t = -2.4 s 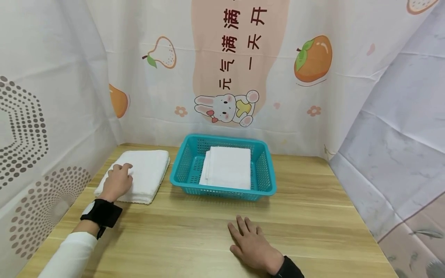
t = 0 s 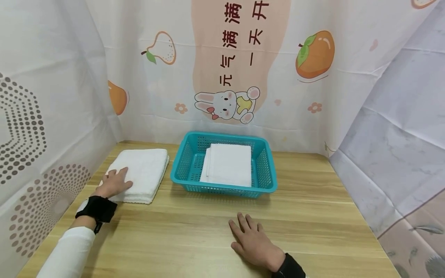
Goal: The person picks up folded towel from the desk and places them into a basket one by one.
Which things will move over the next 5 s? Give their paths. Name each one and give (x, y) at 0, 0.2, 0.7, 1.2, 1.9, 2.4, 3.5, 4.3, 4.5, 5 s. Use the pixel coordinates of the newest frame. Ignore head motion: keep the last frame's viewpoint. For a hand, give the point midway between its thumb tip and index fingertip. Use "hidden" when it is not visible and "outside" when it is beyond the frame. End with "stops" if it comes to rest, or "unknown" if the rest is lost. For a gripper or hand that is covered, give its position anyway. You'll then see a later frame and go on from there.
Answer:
folded white towel: (136, 174) (136, 175) (135, 177) (135, 179) (134, 183) (133, 187) (130, 193) (129, 198) stops
left hand: (129, 177) (129, 177) (128, 180) (128, 182) (126, 185) (124, 189) (122, 195) (120, 200) stops

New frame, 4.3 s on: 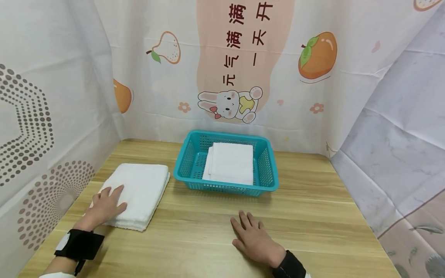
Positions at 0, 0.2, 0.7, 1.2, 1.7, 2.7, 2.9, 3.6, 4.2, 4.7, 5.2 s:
folded white towel: (133, 195) (133, 195) (133, 196) (131, 200) (130, 203) (132, 209) (132, 210) (134, 214) (134, 213) (135, 215) (137, 216)
left hand: (124, 196) (124, 198) (124, 198) (123, 203) (122, 207) (123, 212) (123, 213) (125, 213) (117, 202) (119, 202) (121, 205)

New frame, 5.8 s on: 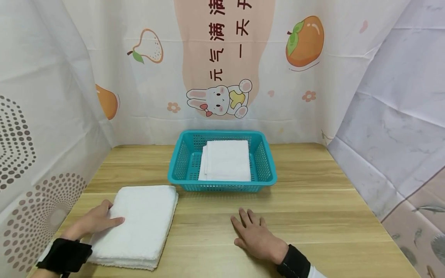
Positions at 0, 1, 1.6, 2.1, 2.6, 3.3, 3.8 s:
folded white towel: (137, 224) (140, 226) (143, 227) (145, 228) (147, 228) (149, 229) (152, 229)
left hand: (120, 215) (123, 217) (127, 218) (129, 218) (131, 218) (135, 219) (137, 219)

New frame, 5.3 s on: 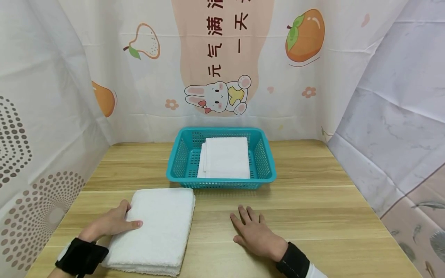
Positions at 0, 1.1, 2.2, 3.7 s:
folded white towel: (154, 228) (159, 229) (162, 230) (167, 230)
left hand: (139, 218) (143, 218) (147, 219) (151, 219)

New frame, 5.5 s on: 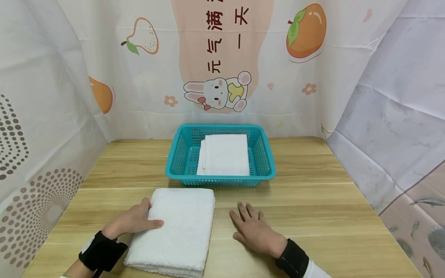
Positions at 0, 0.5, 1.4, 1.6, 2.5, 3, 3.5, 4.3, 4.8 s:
folded white towel: (175, 229) (177, 229) (180, 229) (180, 229) (188, 231) (191, 231) (192, 231) (194, 231) (196, 230)
left hand: (159, 217) (162, 218) (164, 218) (165, 217) (172, 218) (175, 218) (177, 218) (176, 214) (177, 213)

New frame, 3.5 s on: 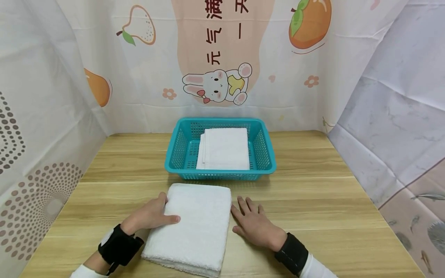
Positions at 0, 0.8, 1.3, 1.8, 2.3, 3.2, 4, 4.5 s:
folded white towel: (192, 225) (194, 226) (196, 225) (199, 224) (206, 222) (212, 225) (216, 225) (219, 223)
left hand: (176, 212) (176, 208) (177, 207) (180, 209) (184, 207) (194, 220) (197, 221) (198, 218)
right hand: (236, 218) (235, 218) (231, 212) (231, 205) (233, 205) (236, 212) (242, 213) (246, 212)

